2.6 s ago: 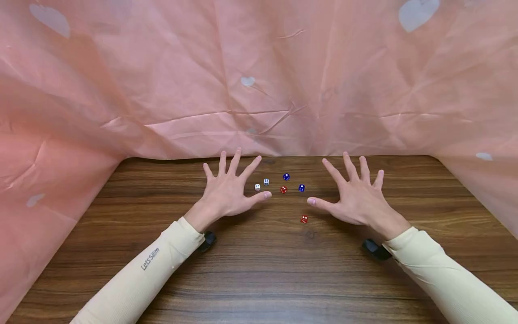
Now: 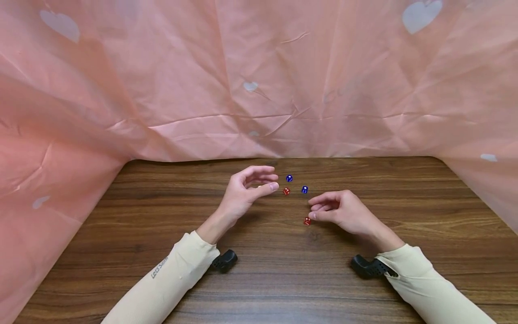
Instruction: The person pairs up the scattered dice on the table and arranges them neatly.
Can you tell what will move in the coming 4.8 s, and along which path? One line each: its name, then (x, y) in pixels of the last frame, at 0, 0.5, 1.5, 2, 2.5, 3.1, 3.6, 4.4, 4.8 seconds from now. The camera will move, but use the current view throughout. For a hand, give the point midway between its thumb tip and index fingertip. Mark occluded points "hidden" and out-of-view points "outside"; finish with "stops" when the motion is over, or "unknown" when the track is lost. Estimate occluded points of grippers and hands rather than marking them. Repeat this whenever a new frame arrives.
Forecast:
left hand: (280, 178) (281, 178) (280, 178) (281, 180) (281, 180) (279, 181) (280, 184) (284, 186) (288, 192)
right hand: (314, 211) (310, 219) (310, 224) (307, 231) stops

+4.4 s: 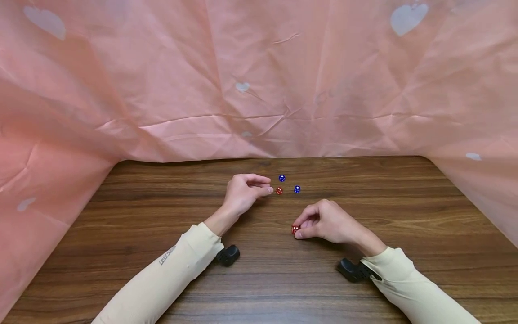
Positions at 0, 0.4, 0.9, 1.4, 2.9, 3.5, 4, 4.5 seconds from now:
red die: (279, 191) (279, 191) (279, 191) (280, 192) (282, 196) (282, 208) (287, 223) hidden
left hand: (276, 186) (280, 191) (282, 193) (286, 194) (288, 198) (288, 210) (293, 226) unknown

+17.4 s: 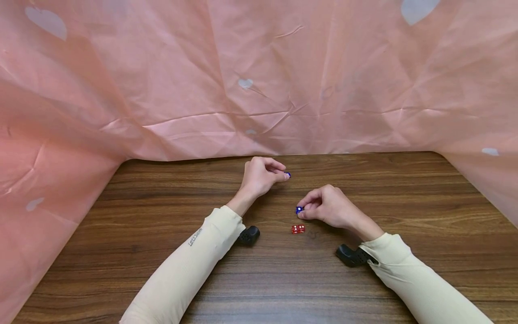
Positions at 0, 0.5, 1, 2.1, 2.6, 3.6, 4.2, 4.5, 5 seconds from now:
dark blue die: (288, 176) (288, 176) (289, 176) (288, 175) (287, 176) (286, 182) (288, 200) (290, 210) (295, 213)
left hand: (292, 173) (291, 170) (292, 173) (294, 177) (293, 177) (292, 183) (295, 201) (297, 211) (300, 215)

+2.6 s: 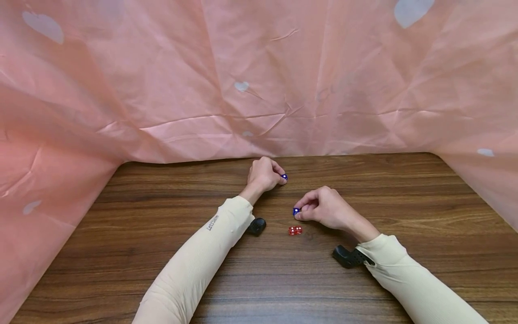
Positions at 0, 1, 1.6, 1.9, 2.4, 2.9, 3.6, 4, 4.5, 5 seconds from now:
dark blue die: (284, 177) (283, 183) (285, 201) (287, 211) (291, 214) stops
left hand: (290, 179) (289, 185) (291, 203) (293, 213) (297, 216) stops

